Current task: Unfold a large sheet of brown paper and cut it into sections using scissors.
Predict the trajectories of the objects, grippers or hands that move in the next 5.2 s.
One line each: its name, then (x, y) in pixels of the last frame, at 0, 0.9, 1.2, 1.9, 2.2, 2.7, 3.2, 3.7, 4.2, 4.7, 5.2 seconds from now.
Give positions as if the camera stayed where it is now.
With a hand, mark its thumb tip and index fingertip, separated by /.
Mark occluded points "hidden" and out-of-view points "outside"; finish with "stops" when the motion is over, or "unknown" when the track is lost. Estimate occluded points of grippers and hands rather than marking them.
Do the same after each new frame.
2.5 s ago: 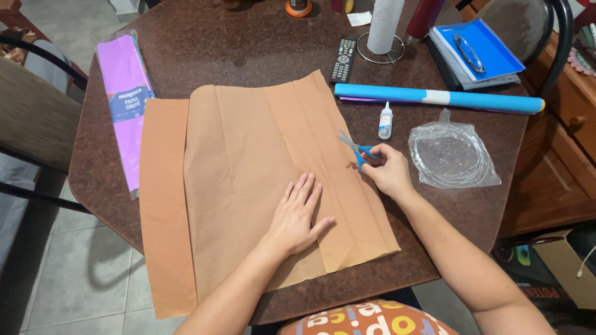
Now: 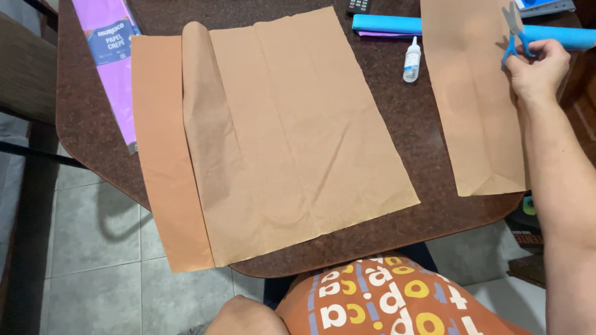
blue-handled scissors: (516, 35) (364, 242) (388, 211) (353, 248) (351, 243) (349, 240) (349, 239) (348, 235) (348, 232) (349, 233) (346, 225)
narrow brown paper section: (475, 88) (451, 159) stops
right hand: (508, 54)/(526, 48) (371, 255)/(374, 273) (382, 228)/(380, 229) (360, 254)/(370, 291) (354, 252)/(367, 284) (353, 254)/(363, 282) (352, 251)/(361, 279) (351, 245)/(359, 273) (351, 239)/(354, 269) (353, 248)/(359, 272) (351, 233)/(353, 258)

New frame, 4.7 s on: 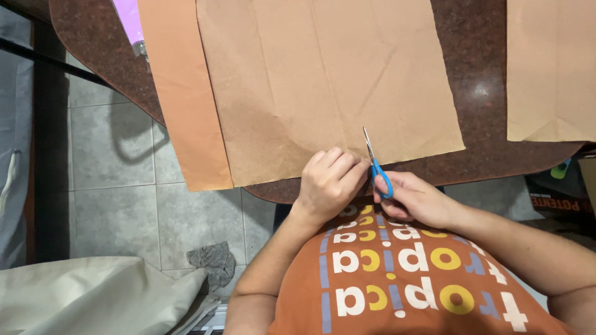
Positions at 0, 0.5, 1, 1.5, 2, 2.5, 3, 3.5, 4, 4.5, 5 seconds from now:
blue-handled scissors: (375, 164) (374, 154) (374, 145) (373, 137) (371, 132) (370, 126) (366, 116) (364, 104) (359, 97) (358, 88) (356, 75)
large brown paper sheet: (301, 71) (299, 71) (300, 71) (302, 71) (301, 70) (303, 71) (303, 70) (308, 52) stops
left hand: (370, 164)/(366, 163) (370, 169)/(368, 165) (372, 172)/(369, 168) (372, 175)/(370, 171) stops
right hand: (378, 179)/(380, 205) (379, 163)/(377, 190) (377, 156)/(375, 180) (376, 150)/(372, 171) (373, 144)/(372, 162) (373, 137)/(374, 153) (368, 126)/(375, 143) (363, 113)/(369, 131) (357, 105)/(360, 121) (354, 97)/(362, 112) (351, 83)/(363, 100)

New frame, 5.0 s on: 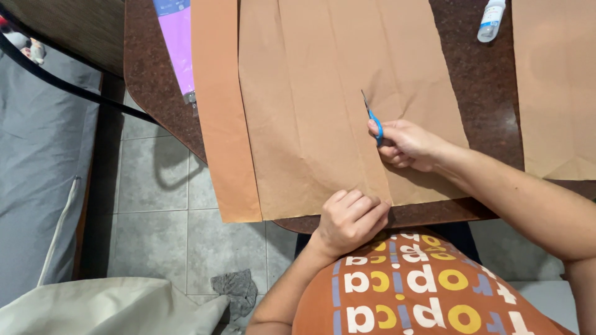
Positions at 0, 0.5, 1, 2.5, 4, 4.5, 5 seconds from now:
blue-handled scissors: (372, 117) (369, 107) (368, 100) (411, 50) (362, 71) (358, 67) (355, 63)
left hand: (388, 210)/(385, 205) (389, 212)/(385, 206) (389, 211)/(386, 206) (333, 135)/(330, 108) (347, 74)/(342, 77) stops
right hand: (368, 124)/(379, 139) (364, 112)/(377, 128) (361, 103)/(372, 121) (408, 71)/(400, 65) (361, 63)/(365, 100) (354, 69)/(363, 92) (351, 68)/(359, 89)

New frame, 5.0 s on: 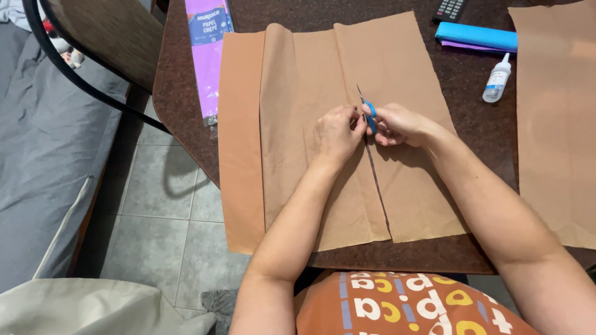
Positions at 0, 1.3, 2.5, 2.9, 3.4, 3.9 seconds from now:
blue-handled scissors: (367, 109) (373, 109) (364, 90) (358, 81) (357, 75) (353, 70)
right hand: (363, 114)/(368, 132) (373, 102)/(376, 135) (357, 95)/(365, 111) (351, 82)/(359, 104) (350, 76)/(359, 94) (346, 65)/(364, 89)

